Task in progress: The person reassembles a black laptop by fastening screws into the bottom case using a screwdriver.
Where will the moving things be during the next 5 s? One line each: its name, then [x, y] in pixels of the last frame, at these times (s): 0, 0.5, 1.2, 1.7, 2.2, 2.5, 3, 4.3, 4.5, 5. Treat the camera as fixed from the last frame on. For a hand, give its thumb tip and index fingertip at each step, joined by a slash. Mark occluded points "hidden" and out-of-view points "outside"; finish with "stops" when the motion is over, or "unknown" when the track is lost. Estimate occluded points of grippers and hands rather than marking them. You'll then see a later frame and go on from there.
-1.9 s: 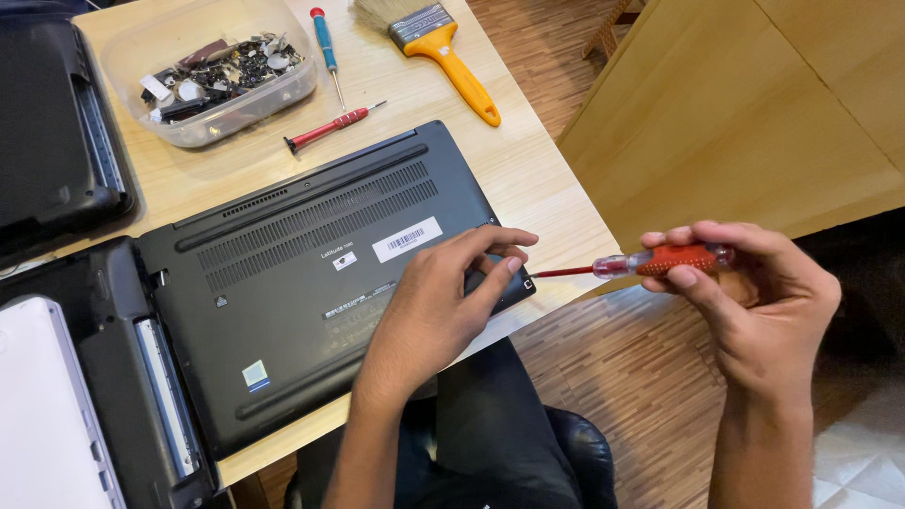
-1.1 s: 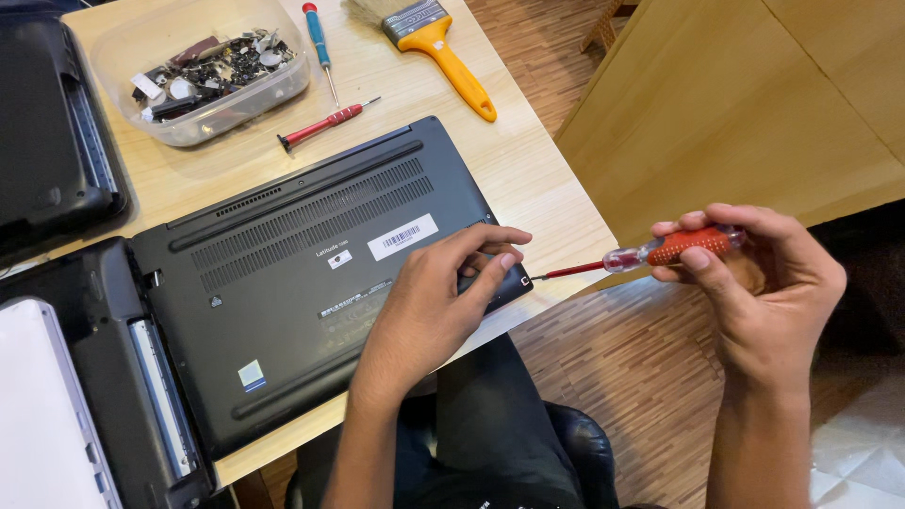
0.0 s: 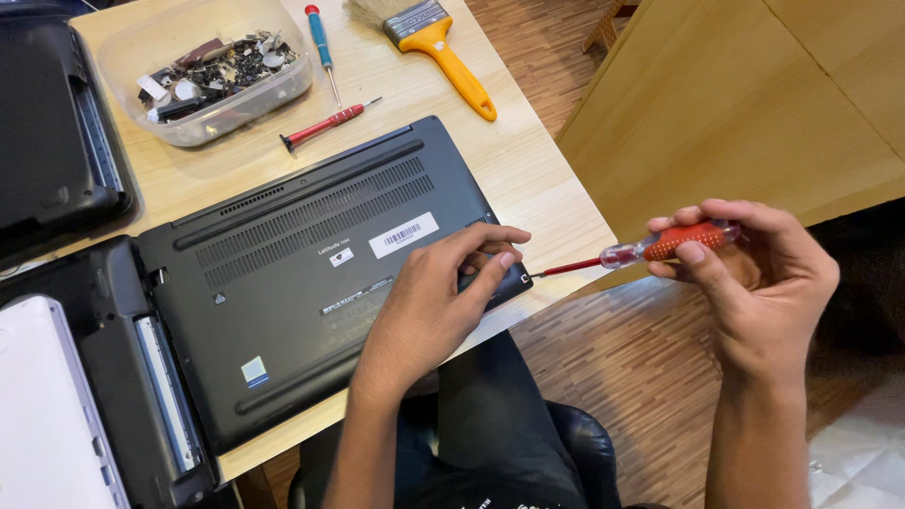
red screwdriver with clear and orange handle: [641, 252] [624, 262] [582, 223] [596, 246] [777, 357] [801, 348] [794, 350] [685, 322] [675, 282] [635, 261]
left hand: [510, 263]/[530, 253] [586, 285]/[616, 248] [591, 273]/[596, 238] [597, 285]/[599, 269] [526, 286]/[525, 283] [516, 275]/[521, 280] [521, 283]/[506, 282] [518, 266]/[520, 281] [504, 289]/[517, 276] [504, 303]/[511, 266]
right hand: [685, 251]/[707, 221] [644, 286]/[669, 233] [582, 233]/[604, 161] [594, 253]/[624, 150] [815, 337]/[810, 290] [848, 333]/[849, 293] [849, 333]/[844, 295] [730, 322]/[754, 294] [724, 289]/[769, 257] [678, 261]/[726, 224]

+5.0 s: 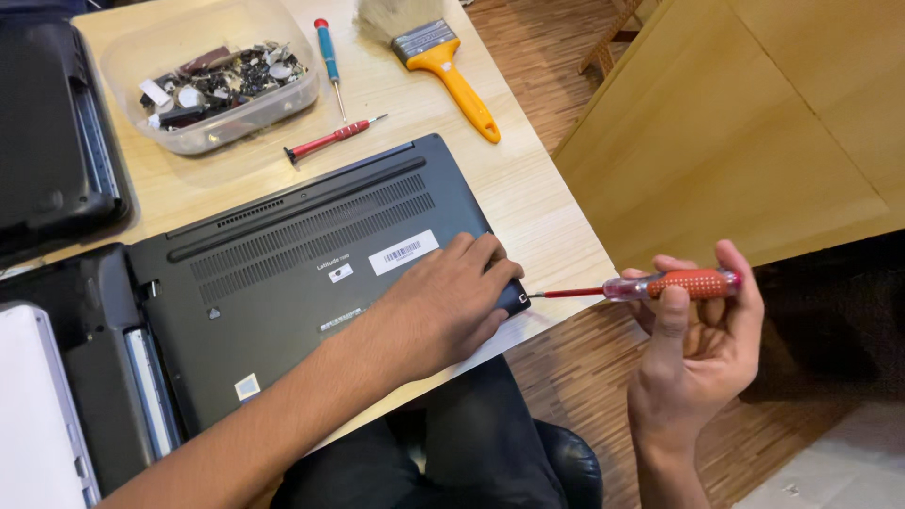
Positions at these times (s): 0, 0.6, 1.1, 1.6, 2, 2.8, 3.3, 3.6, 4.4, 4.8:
red screwdriver with clear and orange handle: [636, 288] [638, 294] [629, 288] [618, 260] [617, 261] [615, 266] [614, 268] [610, 271] [609, 280] [611, 293]
left hand: [503, 322]/[512, 285] [504, 322]/[512, 283] [506, 322]/[517, 280] [575, 306]/[592, 278] [543, 295]/[564, 273] [513, 296]/[538, 276] stops
right hand: [680, 292]/[726, 258] [683, 300]/[729, 268] [665, 304]/[700, 254] [657, 276]/[671, 207] [646, 275]/[664, 212] [645, 276]/[667, 217] [647, 276]/[666, 222] [640, 278]/[660, 227] [631, 293]/[654, 243] [639, 307]/[667, 263]

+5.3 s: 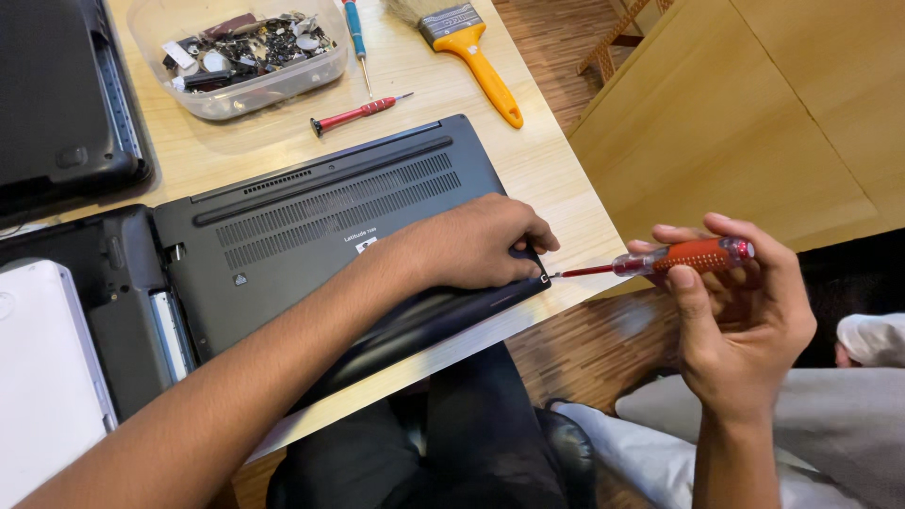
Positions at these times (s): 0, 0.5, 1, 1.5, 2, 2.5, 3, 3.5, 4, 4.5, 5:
red screwdriver with clear and orange handle: [649, 262] [643, 257] [605, 262] [629, 236] [626, 256] [616, 258] [628, 247] [666, 240] [746, 252] [755, 272] [709, 276]
left hand: [535, 281]/[555, 259] [539, 278]/[556, 258] [542, 281]/[556, 260] [541, 279]/[555, 262] [608, 277]/[638, 251] [618, 293]/[612, 273] [607, 283]/[617, 257] [606, 244]/[602, 222] [544, 267]/[535, 271] [555, 264]/[546, 276] [550, 265]/[545, 270]
right hand: [682, 270]/[712, 236] [670, 264]/[702, 226] [625, 285]/[628, 226] [645, 234]/[685, 191] [620, 267]/[709, 245] [609, 270]/[647, 227] [649, 264]/[669, 194] [685, 247]/[705, 225] [787, 258]/[793, 249] [794, 277]/[797, 271] [746, 283]/[749, 274]

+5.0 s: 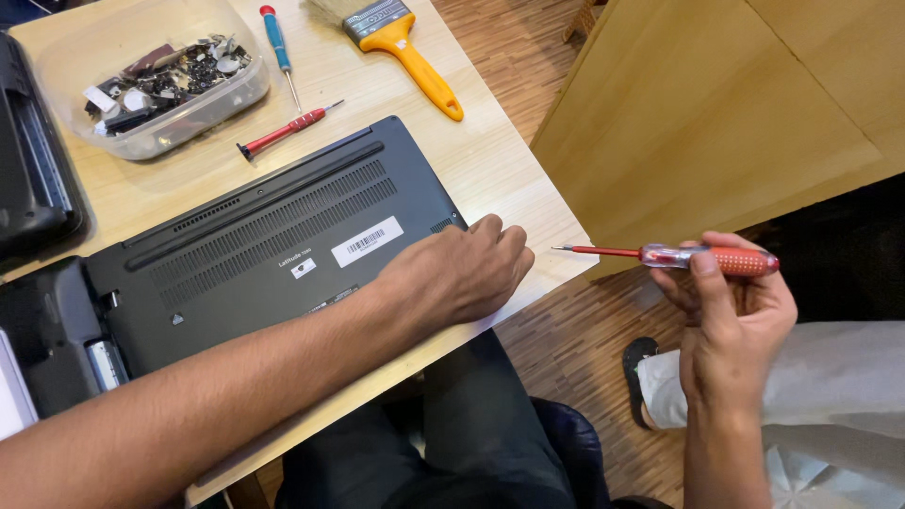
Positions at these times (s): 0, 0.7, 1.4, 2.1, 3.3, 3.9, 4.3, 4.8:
red screwdriver with clear and orange handle: [667, 257] [610, 254] [386, 308] [537, 174] [479, 121] [389, 68] [400, 48] [400, 62]
black Latitude laptop: [293, 290] [288, 285] [293, 289] [306, 298] [319, 308] [305, 303] [313, 300] [313, 300]
left hand: [503, 263]/[501, 268] [395, 275]/[394, 255] [224, 308]/[203, 221] [233, 329]/[238, 248] [320, 301]/[321, 198] [320, 279]/[322, 188] [402, 81]/[405, 98] [416, 99]/[417, 114]
right hand: [705, 261]/[711, 250] [640, 253]/[655, 241] [394, 305]/[414, 278] [555, 147]/[575, 138] [478, 110]/[503, 86] [384, 75]/[389, 43] [384, 43]/[400, 8] [399, 83]/[407, 46]

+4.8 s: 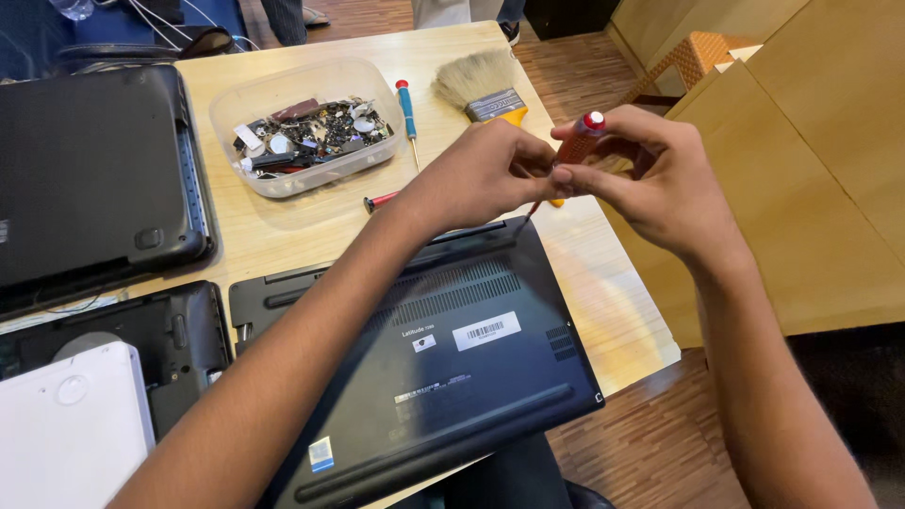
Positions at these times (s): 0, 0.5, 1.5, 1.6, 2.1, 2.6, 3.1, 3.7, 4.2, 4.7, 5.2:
red screwdriver with clear and orange handle: [561, 167] [568, 164] [567, 159] [570, 168] [567, 164] [568, 154] [570, 157] [578, 159] [573, 160] stops
left hand: [569, 199]/[561, 210] [570, 193]/[573, 193] [580, 188]/[581, 175] [592, 207]/[568, 179] [595, 205]/[571, 197] [589, 185]/[572, 186] [584, 191]/[565, 184] [585, 200]/[577, 192] [588, 202]/[567, 196] [590, 197]/[573, 176] [582, 192]/[565, 190]
right hand: [560, 185]/[572, 155] [561, 176]/[572, 149] [583, 147]/[572, 102] [563, 158]/[565, 116] [568, 155]/[576, 104] [575, 155]/[577, 90] [584, 136]/[570, 90] [583, 154]/[597, 71] [578, 166]/[571, 109] [590, 144]/[575, 113] [593, 154]/[564, 64]

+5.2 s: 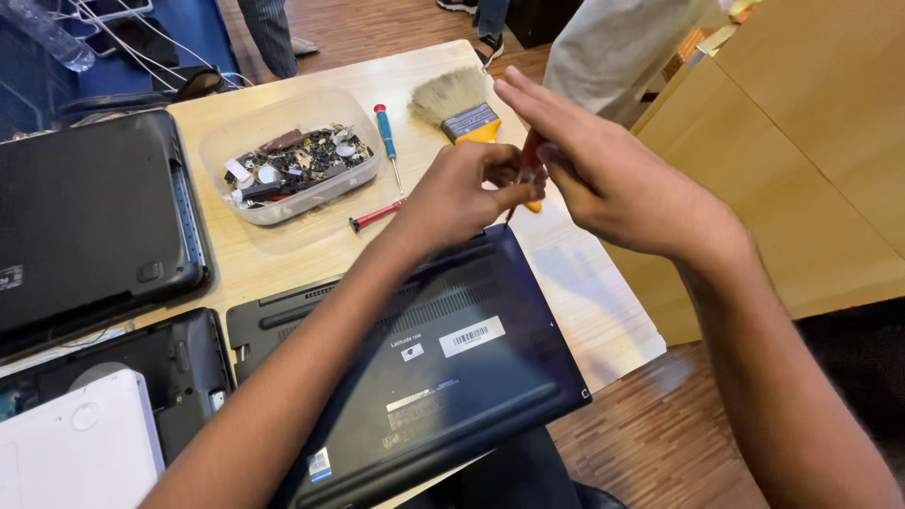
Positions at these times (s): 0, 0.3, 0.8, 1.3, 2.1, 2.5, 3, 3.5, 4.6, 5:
red screwdriver with clear and orange handle: [526, 171] [532, 174] [543, 177] [550, 160] [553, 168] [546, 163] [548, 160] [562, 150] [579, 164] [567, 176]
left hand: [545, 199]/[530, 199] [553, 198]/[545, 194] [563, 207]/[553, 192] [549, 194]/[545, 174] [554, 201]/[562, 175] [554, 200]/[558, 176] [552, 192]/[557, 170] [540, 182]/[549, 148] [502, 186]/[513, 184] [498, 194]/[514, 186]
right hand: [544, 165]/[508, 88] [529, 169]/[519, 117] [542, 159]/[542, 128] [561, 147]/[554, 117] [572, 156]/[562, 114] [571, 153]/[554, 106] [553, 168]/[564, 91] [578, 137]/[597, 77] [610, 144]/[628, 111] [589, 155]/[606, 130]

